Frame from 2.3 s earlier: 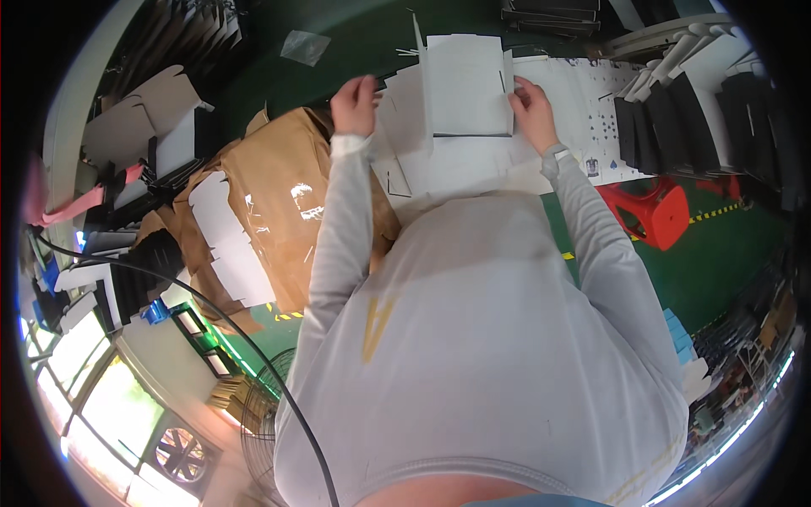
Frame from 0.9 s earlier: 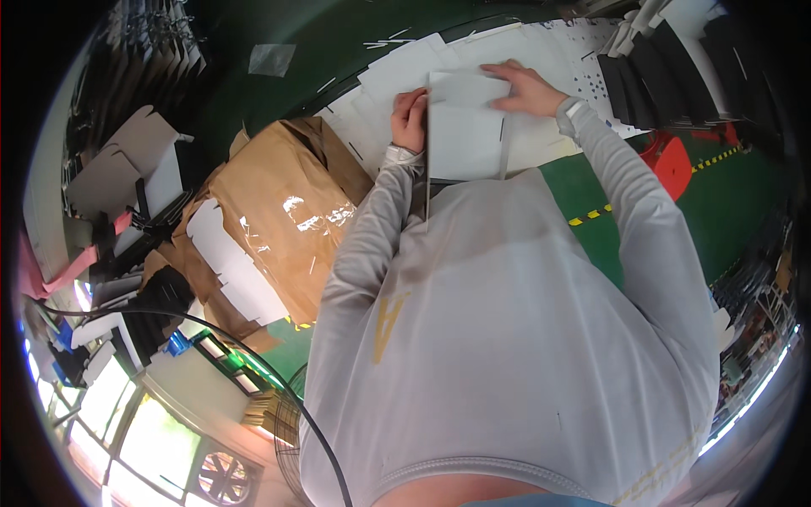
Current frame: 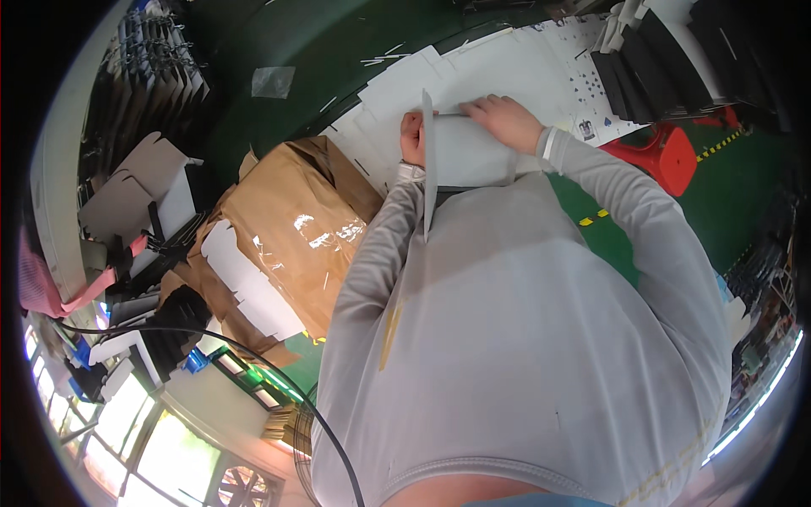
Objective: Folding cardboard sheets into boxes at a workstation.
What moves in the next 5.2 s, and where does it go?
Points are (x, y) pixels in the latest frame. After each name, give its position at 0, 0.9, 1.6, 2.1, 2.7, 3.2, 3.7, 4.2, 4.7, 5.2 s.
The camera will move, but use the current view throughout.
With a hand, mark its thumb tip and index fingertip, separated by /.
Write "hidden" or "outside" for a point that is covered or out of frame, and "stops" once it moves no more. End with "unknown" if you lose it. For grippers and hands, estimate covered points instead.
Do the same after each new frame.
black and white cardboard box: (469, 150) (484, 154) (476, 159) (465, 150) outside outside stops
black and white cardboard box: hidden hidden hidden hidden (437, 127) (437, 127) (440, 114) (443, 115) (444, 108) (450, 122)
left hand: (426, 123)/(435, 116) (432, 128)/(440, 119) (441, 128)/(447, 125) (424, 131)/(427, 125) (376, 148)/(353, 148) (416, 149)/(387, 147) (393, 130)/(392, 142) (400, 136)/(399, 147) (398, 138)/(396, 131) (469, 155)/(466, 119)
right hand: (487, 128)/(466, 110) (494, 127)/(480, 117) (486, 129)/(487, 123) (474, 121)/(475, 115) outside (499, 81)/(499, 58) (528, 95)/(527, 85) (519, 152)/(518, 160) (534, 126)/(517, 131) (523, 132)/(505, 100)

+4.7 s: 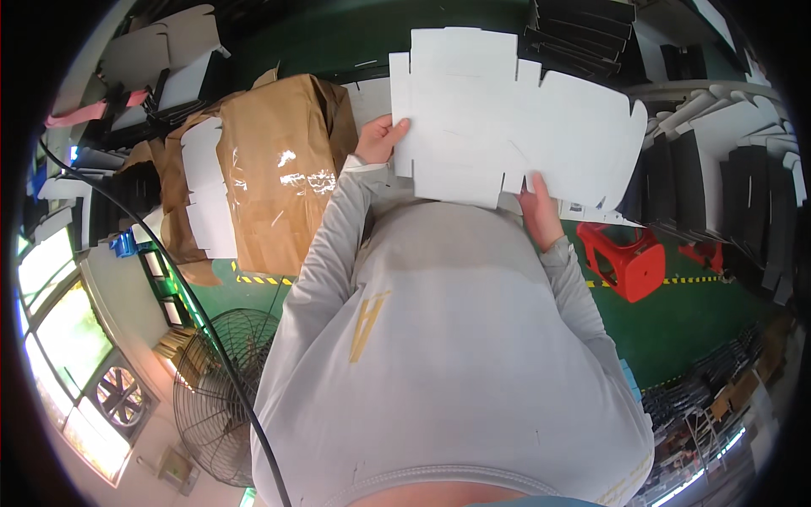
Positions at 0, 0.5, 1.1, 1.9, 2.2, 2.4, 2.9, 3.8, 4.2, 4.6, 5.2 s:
black and white cardboard box: (464, 119) (462, 135) (467, 135) (466, 133) (466, 136) (470, 139) (467, 141) (473, 151) stops
left hand: (410, 124)/(411, 117) (463, 172)/(477, 139) (449, 146)/(422, 120) (437, 120)/(430, 106) (443, 109)/(438, 105) (442, 105)/(440, 88) (449, 107)/(446, 93) (445, 116)/(447, 109) (459, 117)/(463, 102) (463, 116)/(464, 114) (452, 115)/(455, 107)
right hand: (533, 175)/(516, 172) (521, 176)/(521, 140) (510, 191)/(513, 168) (504, 97)/(504, 97) (503, 94)/(505, 87) (510, 93)/(507, 91) (512, 93)/(508, 107) (527, 81)/(505, 95) (518, 73)/(506, 99) (504, 77)/(487, 93) (512, 75)/(505, 102)

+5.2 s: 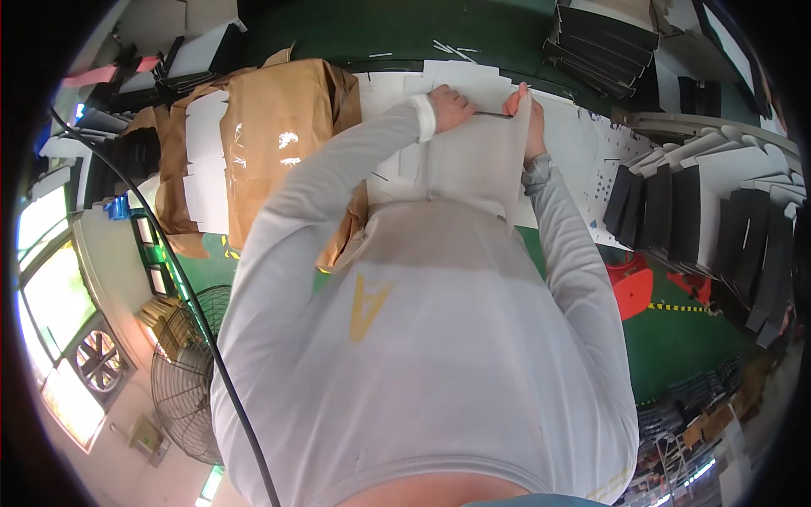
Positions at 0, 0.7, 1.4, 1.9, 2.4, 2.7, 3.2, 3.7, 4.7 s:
black and white cardboard box: (474, 155) (481, 162) (458, 126) (476, 149) (468, 164) (468, 157) (460, 170) (466, 165) (467, 161)
left hand: (459, 116)/(464, 108) (498, 119)/(498, 114) (415, 127)/(405, 140) (383, 143)/(387, 143) (451, 111)/(459, 117) (446, 112)/(458, 123) (438, 122)/(442, 118) (446, 125)/(455, 121) (442, 124)/(453, 120)
right hand: (525, 84)/(515, 110) (516, 88)/(508, 85) (504, 145)/(515, 154) (516, 159)/(530, 151) (509, 158)/(508, 145) (513, 146)/(519, 118) (501, 168)/(490, 141) (492, 146)/(487, 135) (507, 156)/(503, 145)

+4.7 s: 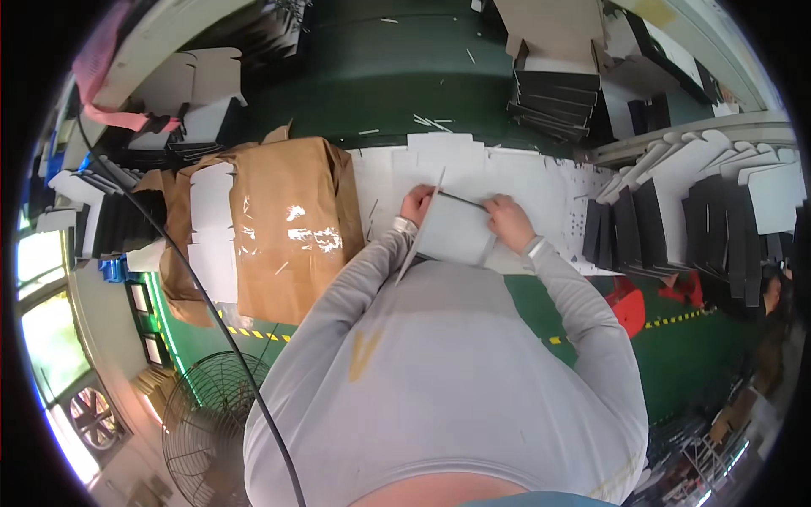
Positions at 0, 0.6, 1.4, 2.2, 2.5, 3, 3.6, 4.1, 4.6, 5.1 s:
black and white cardboard box: (456, 228) (447, 77) (399, 93) (623, 122) stops
left hand: (430, 197)/(440, 191) (398, 192)/(395, 189) (428, 223)/(396, 192) (429, 216)/(394, 188) (415, 207)/(392, 192) (401, 194)/(398, 195) (427, 218)/(411, 190) (456, 225)/(450, 189) (440, 206)/(419, 182) (427, 190)/(409, 178)
right hand: (490, 218)/(486, 209) (482, 98)/(489, 101) (435, 97)/(443, 97) (593, 119)/(595, 119) (529, 196)/(534, 187) (525, 223)/(527, 214) (553, 220)/(566, 217) (548, 230)/(535, 215) (515, 194)/(503, 192) (500, 182)/(496, 192)

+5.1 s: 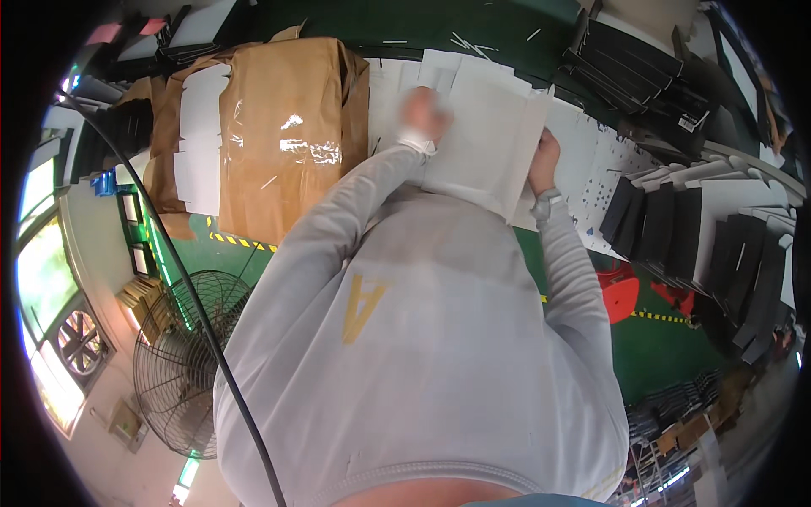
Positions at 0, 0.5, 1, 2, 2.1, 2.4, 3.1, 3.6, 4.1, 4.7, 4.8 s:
black and white cardboard box: (482, 133) (481, 133) (479, 149) (483, 154) (484, 152) (484, 150) (457, 137) (452, 133) (445, 125) (471, 119) (441, 115)
left hand: (447, 111)/(429, 94) (448, 94)/(451, 88) (457, 104)/(468, 106) (465, 116)/(468, 104) (467, 121)/(469, 108) (475, 112)/(483, 103) (483, 112)/(494, 102) (436, 100)/(440, 90) (434, 101)/(435, 93) (474, 95)/(467, 86) (450, 80)/(441, 71)
right hand: (532, 121)/(524, 131) (526, 105)/(523, 99) (532, 103)/(515, 114) (552, 91)/(525, 103) (551, 88)/(517, 97) (547, 93)/(522, 105) (518, 82)/(496, 94) (518, 83)/(497, 95) (510, 77)/(491, 89) (519, 80)/(512, 83) (530, 95)/(526, 97)

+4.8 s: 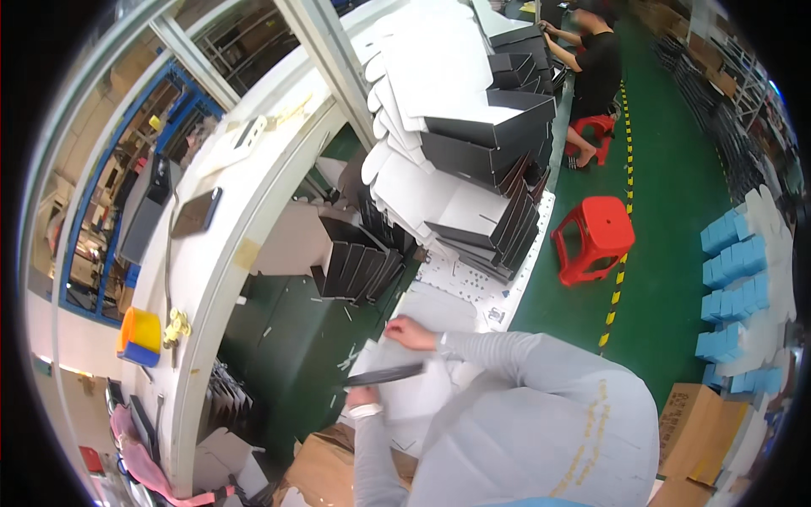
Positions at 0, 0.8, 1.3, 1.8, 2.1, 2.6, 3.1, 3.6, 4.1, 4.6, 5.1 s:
black and white cardboard box: (399, 390) (412, 379) (419, 385) (427, 392) (425, 392) (430, 379) (425, 367) (420, 355) (422, 357) (403, 382) (320, 292)
left hand: (372, 379)/(366, 381) (342, 432)/(344, 429) (377, 383)/(382, 376) (383, 389)/(396, 385) (388, 390)/(399, 386) (398, 381)/(393, 382) (399, 367)/(399, 365) (399, 361)/(398, 359) (402, 363)/(402, 361) (388, 396)/(394, 391) (403, 395)/(403, 397)
right hand: (386, 335)/(390, 335) (441, 378)/(462, 375) (437, 361)/(434, 351) (427, 356)/(420, 351) (422, 357)/(410, 350) (435, 357)/(410, 357) (416, 364)/(404, 362) (420, 357)/(409, 357) (412, 368)/(411, 362) (418, 339)/(411, 337) (303, 257)/(302, 253)

